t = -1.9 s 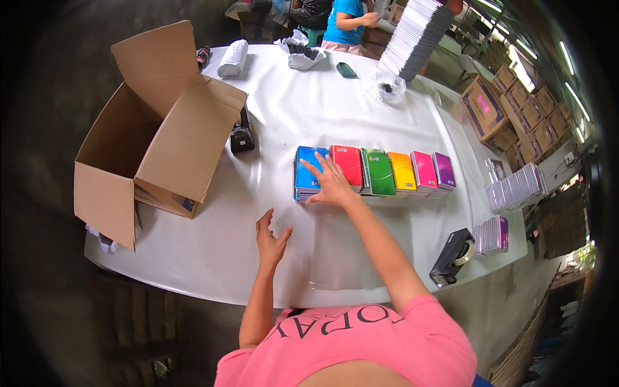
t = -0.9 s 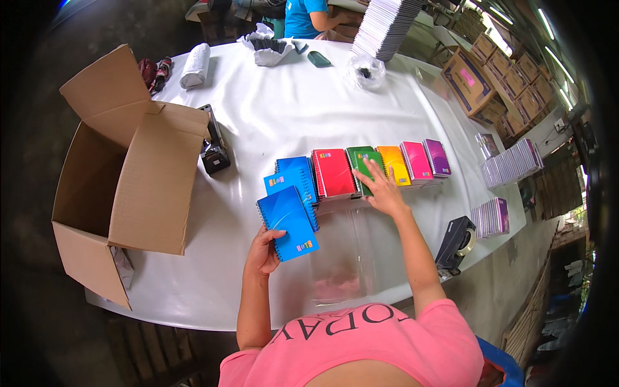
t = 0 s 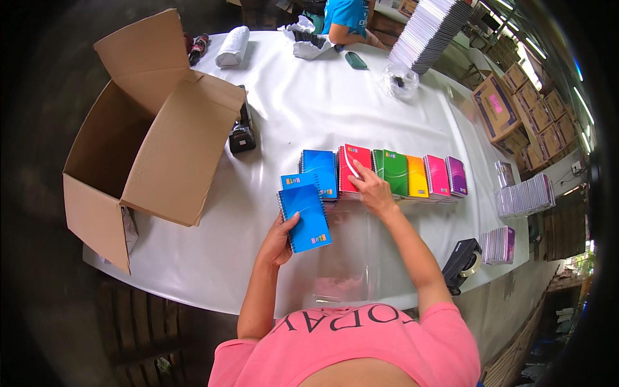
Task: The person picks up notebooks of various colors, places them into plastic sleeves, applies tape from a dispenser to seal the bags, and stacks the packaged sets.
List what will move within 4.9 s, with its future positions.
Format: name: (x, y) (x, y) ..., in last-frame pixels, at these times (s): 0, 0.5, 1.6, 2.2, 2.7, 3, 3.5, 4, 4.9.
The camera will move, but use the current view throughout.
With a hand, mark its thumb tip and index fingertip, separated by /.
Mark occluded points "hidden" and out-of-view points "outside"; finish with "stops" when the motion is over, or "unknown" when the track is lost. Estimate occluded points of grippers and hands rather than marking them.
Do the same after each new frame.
blue spiral notebooks: (305, 217) (307, 216) (328, 219) (346, 218) (394, 221) (393, 209) hidden hidden hidden
red spiral notebooks: (357, 166) (367, 160) (350, 253) (363, 290) (381, 291) (385, 277) (367, 268) (366, 269) hidden
green spiral notebooks: (393, 171) (393, 171) (392, 174) (369, 255) (376, 252) (377, 238) (359, 238) (351, 236) (335, 222)
pink spiral notebooks: (438, 175) (438, 175) (438, 175) (438, 175) (438, 175) (438, 175) (448, 168) (384, 225) (357, 248)
left hand: (296, 211)/(298, 205) (298, 208)/(304, 204) (337, 259)/(335, 243) (324, 252)/(355, 241) (364, 274)/(375, 254) (361, 260)/(372, 240) (351, 254)/(354, 236) (349, 247)/(350, 234) (346, 258)/(347, 243)
right hand: (358, 186)/(351, 178) (372, 172)/(373, 168) (387, 195)/(381, 183) (399, 239)/(397, 247) (416, 230)/(406, 230) (434, 194)/(430, 169) (451, 178)/(452, 173) (392, 237)/(387, 221) (451, 193)/(453, 176)

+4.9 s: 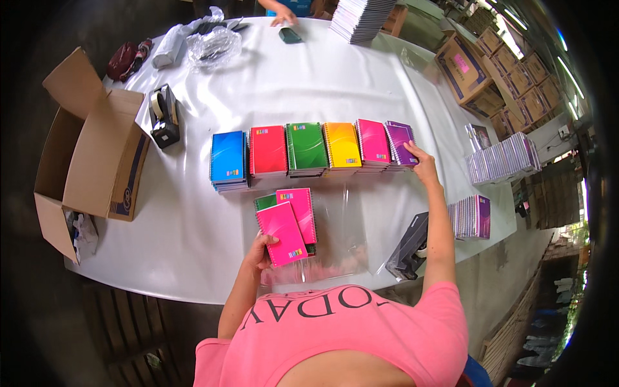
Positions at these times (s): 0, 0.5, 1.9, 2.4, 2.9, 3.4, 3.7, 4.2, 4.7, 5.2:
blue spiral notebooks: hidden hidden (288, 262) (284, 265) (289, 264) (287, 263) (299, 276) (378, 264) (390, 250) (367, 255)
purple spiral notebooks: (402, 143) (315, 193) (286, 234) (282, 237) (283, 238) (285, 238) (302, 244) hidden hidden hidden
left hand: (277, 239)/(281, 224) (278, 236)/(283, 222) (287, 275)/(261, 224) (291, 270)/(265, 225) (291, 272)/(272, 227) (287, 257)/(273, 231) (295, 261)/(297, 243) (382, 266)/(367, 228) (318, 252)/(326, 234) (343, 220)/(343, 206)
right hand: (407, 163)/(407, 143) (334, 202)/(336, 190) (288, 274)/(295, 227) (286, 268)/(292, 230) (291, 264)/(290, 229) (290, 259)/(290, 233) (316, 263)/(322, 229) (370, 282)/(383, 253) (390, 263)/(389, 244) (371, 265)/(362, 251)

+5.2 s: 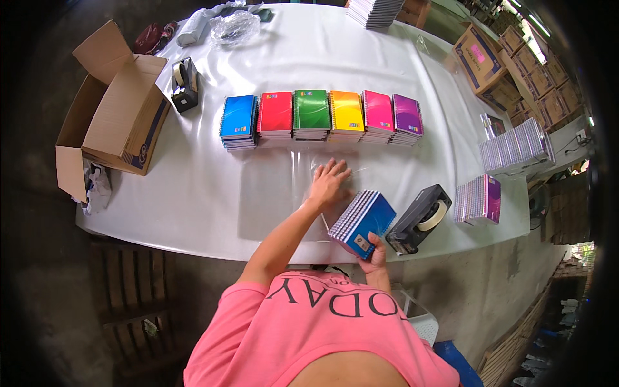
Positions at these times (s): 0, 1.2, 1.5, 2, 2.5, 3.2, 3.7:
blue spiral notebooks: (366, 224) (324, 192) (339, 187) (309, 188) (301, 187) (297, 185) (299, 190)
clear plastic wrapping sheet: (324, 196) (295, 206) (281, 202) (295, 198) (295, 198) (301, 194) (294, 194)
left hand: (344, 188)/(345, 174) (276, 234)/(277, 221) (255, 207)/(248, 193) (256, 215)/(249, 199) (262, 215)/(260, 180) (306, 223)/(288, 167) (289, 173)/(296, 150)
right hand: (369, 234)/(361, 221) (328, 199)/(326, 190) (339, 198)/(336, 186) (311, 194)/(311, 184) (301, 193)/(303, 184) (301, 192)/(324, 174) (300, 197)/(323, 173)

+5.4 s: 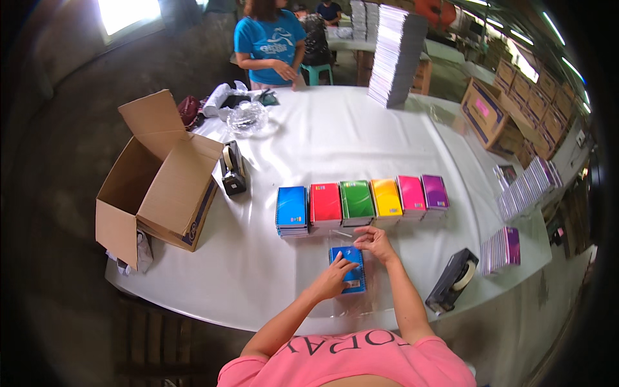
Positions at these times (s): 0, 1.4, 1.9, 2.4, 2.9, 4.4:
blue spiral notebooks: (347, 269) (347, 270) (349, 271) (349, 270) (349, 270) (331, 278)
clear plastic wrapping sheet: (350, 269) (345, 277) (348, 278) (349, 279) (349, 277) (329, 283)
left hand: (349, 286)/(359, 264) (352, 273)/(344, 252) (347, 279)/(347, 254) (346, 277)/(347, 252) (344, 279)/(346, 253) (324, 303)/(303, 270)
right hand: (356, 246)/(355, 231) (354, 274)/(336, 245) (386, 314)/(400, 302) (459, 295)/(451, 299) (441, 322)/(443, 322) (329, 293)/(357, 262)

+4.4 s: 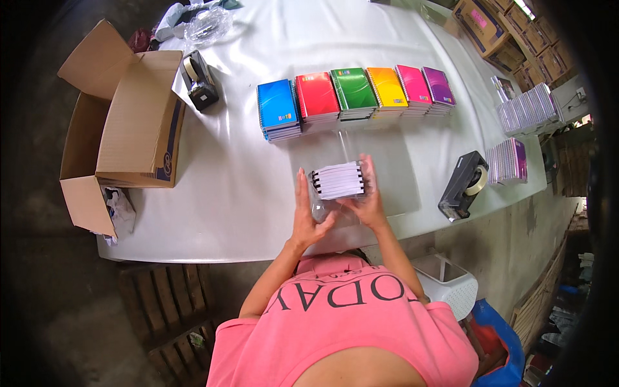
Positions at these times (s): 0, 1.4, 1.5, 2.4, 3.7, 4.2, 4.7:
left hand: (334, 214)/(304, 177) (318, 217)/(339, 178) (315, 215)/(340, 179) (303, 222)/(344, 194) (339, 149)/(338, 129) (338, 180)/(340, 154) (336, 199)/(342, 184)
right hand: (338, 201)/(365, 161) (474, 208)/(476, 210) (471, 204)/(467, 208) (337, 180)/(340, 125) (353, 172)/(350, 162) (350, 175)/(346, 167) (466, 202)/(473, 201)

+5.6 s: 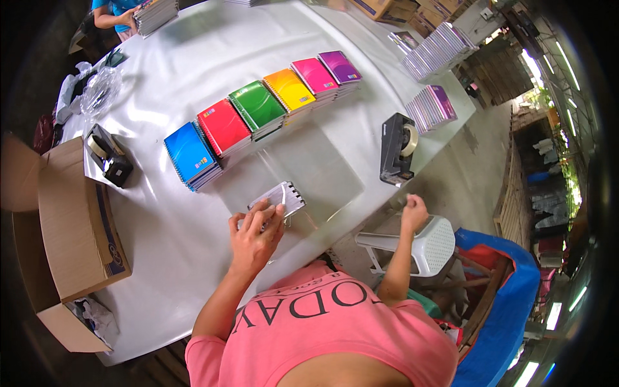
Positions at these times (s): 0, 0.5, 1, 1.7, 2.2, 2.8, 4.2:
clear plastic wrapping sheet: (278, 204) (279, 206) (285, 201) (280, 218) stops
left hand: (277, 223)/(281, 209) (283, 224)/(274, 201) (292, 219)/(284, 173) (286, 241)/(249, 203) (280, 257)/(246, 218) (271, 248)/(285, 216) (259, 263)/(297, 222)
right hand: (407, 194)/(406, 191) (290, 207)/(288, 216) (286, 220)/(302, 228) (304, 233)/(293, 190) (302, 237)/(303, 198) (313, 228)/(298, 218) (387, 180)/(385, 175)

